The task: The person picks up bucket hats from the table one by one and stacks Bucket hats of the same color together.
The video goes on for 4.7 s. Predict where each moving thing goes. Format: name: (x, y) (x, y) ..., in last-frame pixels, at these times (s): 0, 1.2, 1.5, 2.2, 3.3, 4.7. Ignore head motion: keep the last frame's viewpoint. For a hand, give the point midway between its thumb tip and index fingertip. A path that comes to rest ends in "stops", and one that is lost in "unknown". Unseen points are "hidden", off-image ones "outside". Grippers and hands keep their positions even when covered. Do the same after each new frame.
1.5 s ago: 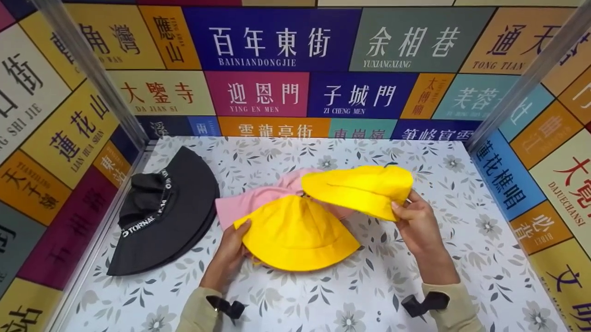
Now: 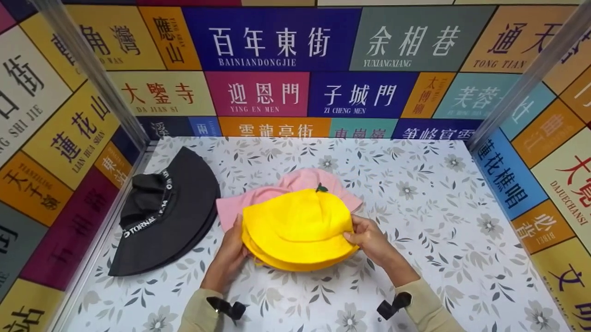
yellow bucket hat with green sprout: (299, 224) (299, 227) (299, 228) (299, 228) (302, 232) (357, 200)
left hand: (255, 216) (264, 219) (264, 223) (264, 225) (265, 219) (255, 207)
right hand: (345, 221) (352, 235) (353, 228) (350, 227) (340, 233) (395, 206)

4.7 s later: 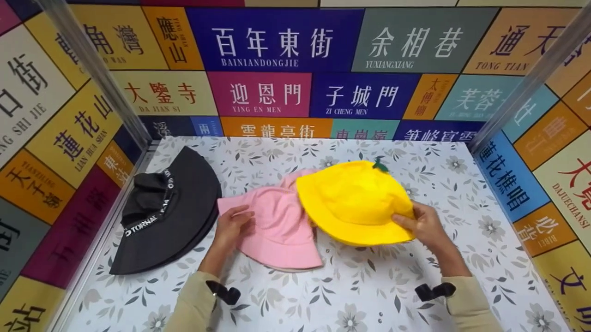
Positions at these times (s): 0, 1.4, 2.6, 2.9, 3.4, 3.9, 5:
yellow bucket hat with green sprout: (358, 201) hidden (435, 197) stops
pink bucket hat: (276, 227) (273, 227) (285, 231) (288, 233) (288, 232) (288, 231) (281, 233)
left hand: (256, 207) (228, 205) (252, 212) (255, 220) (254, 222) stops

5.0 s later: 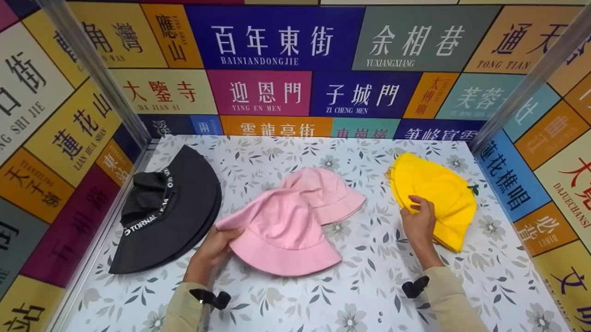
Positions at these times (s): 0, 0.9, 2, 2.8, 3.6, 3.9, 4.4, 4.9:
pale pink bucket hat: (323, 194) (323, 194) (323, 194) (319, 194) (318, 192) (317, 183) (322, 166) (306, 165)
right hand: (412, 198) (366, 188) (352, 193) (351, 193) (353, 182) (357, 174) (358, 154) (347, 147)

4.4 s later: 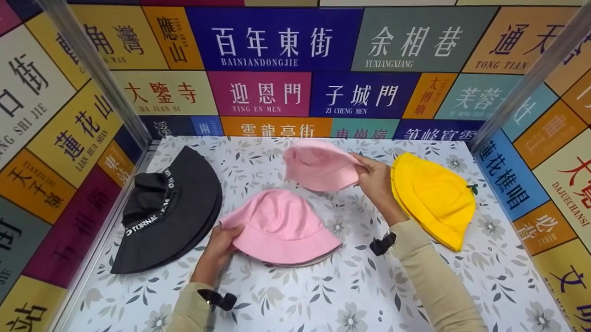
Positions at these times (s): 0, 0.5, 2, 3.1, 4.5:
pink bucket hat: (282, 228) (284, 226) (287, 247) (285, 250) (321, 232)
pale pink bucket hat: (321, 166) (305, 164) (286, 213) (286, 217) (321, 201)
left hand: (250, 221) (252, 219) (251, 203) (241, 210) (280, 204)
right hand: (358, 154) (347, 147) (334, 207) (341, 225) (376, 195)

